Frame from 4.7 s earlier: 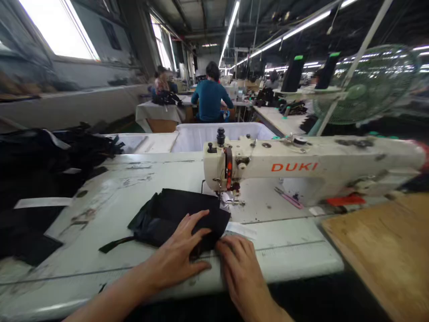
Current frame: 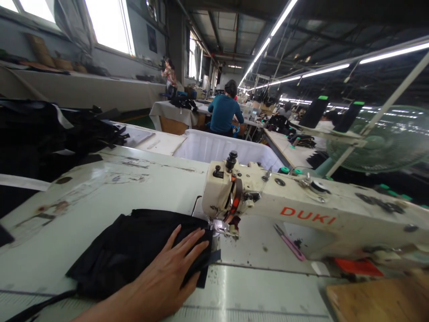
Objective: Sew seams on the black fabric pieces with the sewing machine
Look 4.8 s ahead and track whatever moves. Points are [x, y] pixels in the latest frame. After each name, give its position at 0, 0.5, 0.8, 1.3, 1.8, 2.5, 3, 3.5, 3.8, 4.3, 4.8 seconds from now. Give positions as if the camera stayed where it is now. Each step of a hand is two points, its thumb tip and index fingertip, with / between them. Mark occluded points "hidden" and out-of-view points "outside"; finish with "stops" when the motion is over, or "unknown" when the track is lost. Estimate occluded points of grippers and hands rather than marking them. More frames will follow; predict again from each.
black fabric piece with zipper: [144, 253] [146, 251] [148, 253] [147, 252] [148, 246] [151, 243] [153, 243] [150, 243] [150, 244] [146, 245] [149, 242]
left hand: [191, 269]/[210, 245] [196, 267]/[212, 243] [194, 254]/[205, 236] [197, 274]/[212, 243] [200, 272]/[219, 243] [204, 241]/[212, 239] [200, 244]/[215, 240] [196, 245]/[214, 238] [196, 247]/[215, 237] [200, 250]/[214, 242] [203, 243]/[211, 238]

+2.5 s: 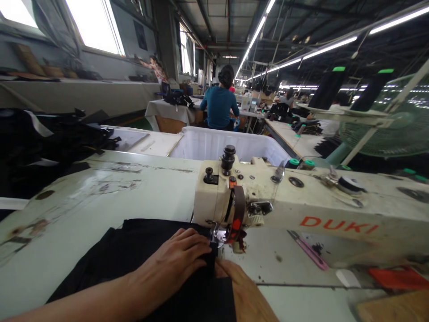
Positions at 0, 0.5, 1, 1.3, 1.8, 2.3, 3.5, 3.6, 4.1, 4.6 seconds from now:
left hand: [204, 258]/[214, 253] [199, 262]/[218, 255] [195, 262]/[217, 252] [196, 263]/[218, 249] [201, 267]/[217, 256] [203, 259]/[214, 252] [202, 261]/[214, 252] [203, 260]/[214, 251] [200, 255]/[212, 248] [197, 256]/[214, 247]
right hand: [217, 289]/[200, 277] [209, 294]/[202, 277] [204, 297]/[202, 274] [213, 292]/[204, 281] [235, 266]/[216, 247] [228, 258]/[213, 242] [225, 258]/[210, 240] [225, 259]/[210, 242] [226, 260]/[213, 243] [222, 258]/[211, 241]

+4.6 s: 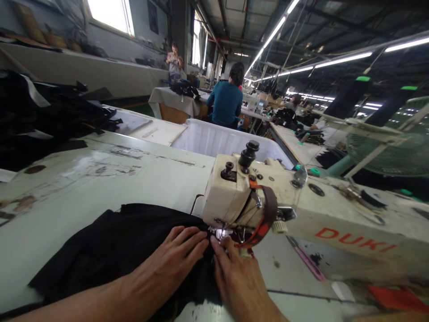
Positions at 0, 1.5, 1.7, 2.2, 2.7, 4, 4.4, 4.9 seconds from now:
black fabric piece with zipper: [129, 255] [128, 256] [129, 255] [130, 255] [133, 272] [139, 268] [142, 270] [143, 270]
left hand: [195, 253]/[213, 246] [198, 249]/[215, 243] [197, 251]/[215, 244] [201, 251]/[214, 243] [194, 309]/[199, 267] [197, 288]/[204, 275] [196, 294]/[198, 296] [194, 295]/[198, 299]
right hand: [221, 258]/[211, 239] [245, 234]/[236, 240] [244, 232]/[237, 243] [241, 255]/[233, 251] [233, 295]/[222, 288] outside/[193, 296] outside/[188, 318] outside

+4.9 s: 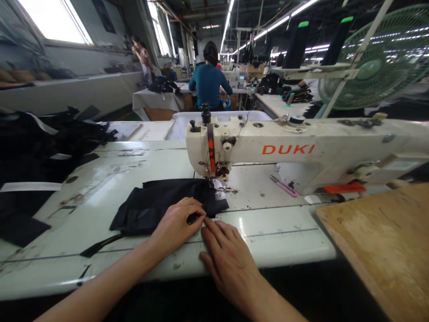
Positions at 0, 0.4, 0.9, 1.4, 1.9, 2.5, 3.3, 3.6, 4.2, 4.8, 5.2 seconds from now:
right hand: [203, 253]/[200, 229] [201, 248]/[200, 230] [203, 247]/[199, 226] [205, 245]/[199, 227] [205, 246]/[199, 231] [210, 244]/[201, 230] [212, 236]/[208, 221] [217, 231]/[209, 219] [221, 209]/[221, 212] [220, 214]/[217, 211] [224, 211]/[218, 213]

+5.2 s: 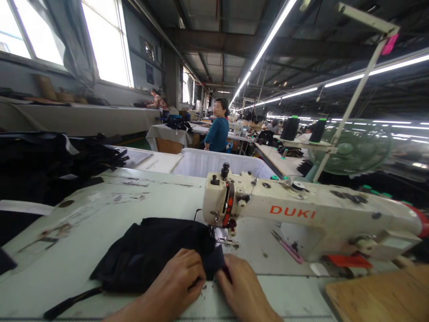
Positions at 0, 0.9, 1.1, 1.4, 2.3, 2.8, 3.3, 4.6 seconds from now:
black fabric piece with zipper: [156, 254] [157, 256] [159, 255] [160, 256] [161, 256] [163, 254] stops
left hand: [202, 279]/[205, 288] [203, 271]/[206, 278] [203, 272]/[206, 278] [203, 275]/[206, 280] [205, 288]/[211, 286] [202, 287]/[210, 282] [199, 290]/[205, 279] [175, 309]/[189, 300]
right hand: [224, 276]/[218, 278] [211, 309]/[206, 281] [211, 310]/[207, 285] [210, 311]/[206, 285] [206, 317]/[208, 299] [218, 291]/[216, 288] [212, 293]/[207, 281] [214, 295]/[208, 291]

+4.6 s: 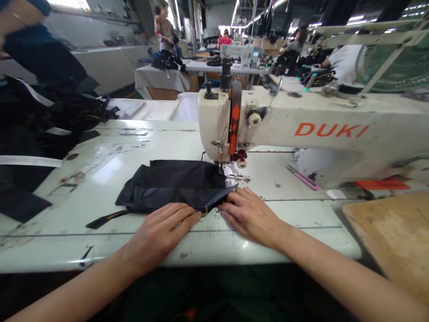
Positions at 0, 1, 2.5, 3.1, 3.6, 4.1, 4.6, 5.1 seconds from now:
left hand: [189, 223]/[202, 217] [188, 222]/[203, 222] [210, 217]/[211, 211] [211, 214]/[213, 212] [212, 216]/[212, 213] [211, 217]/[208, 214] [212, 218]/[215, 208] [204, 216]/[219, 207]
right hand: [226, 213]/[220, 211] [227, 213]/[216, 210] [221, 199]/[227, 200] [220, 202]/[228, 204] [222, 200]/[229, 203] [222, 203]/[229, 205] [222, 203]/[228, 201] [226, 202]/[229, 200]

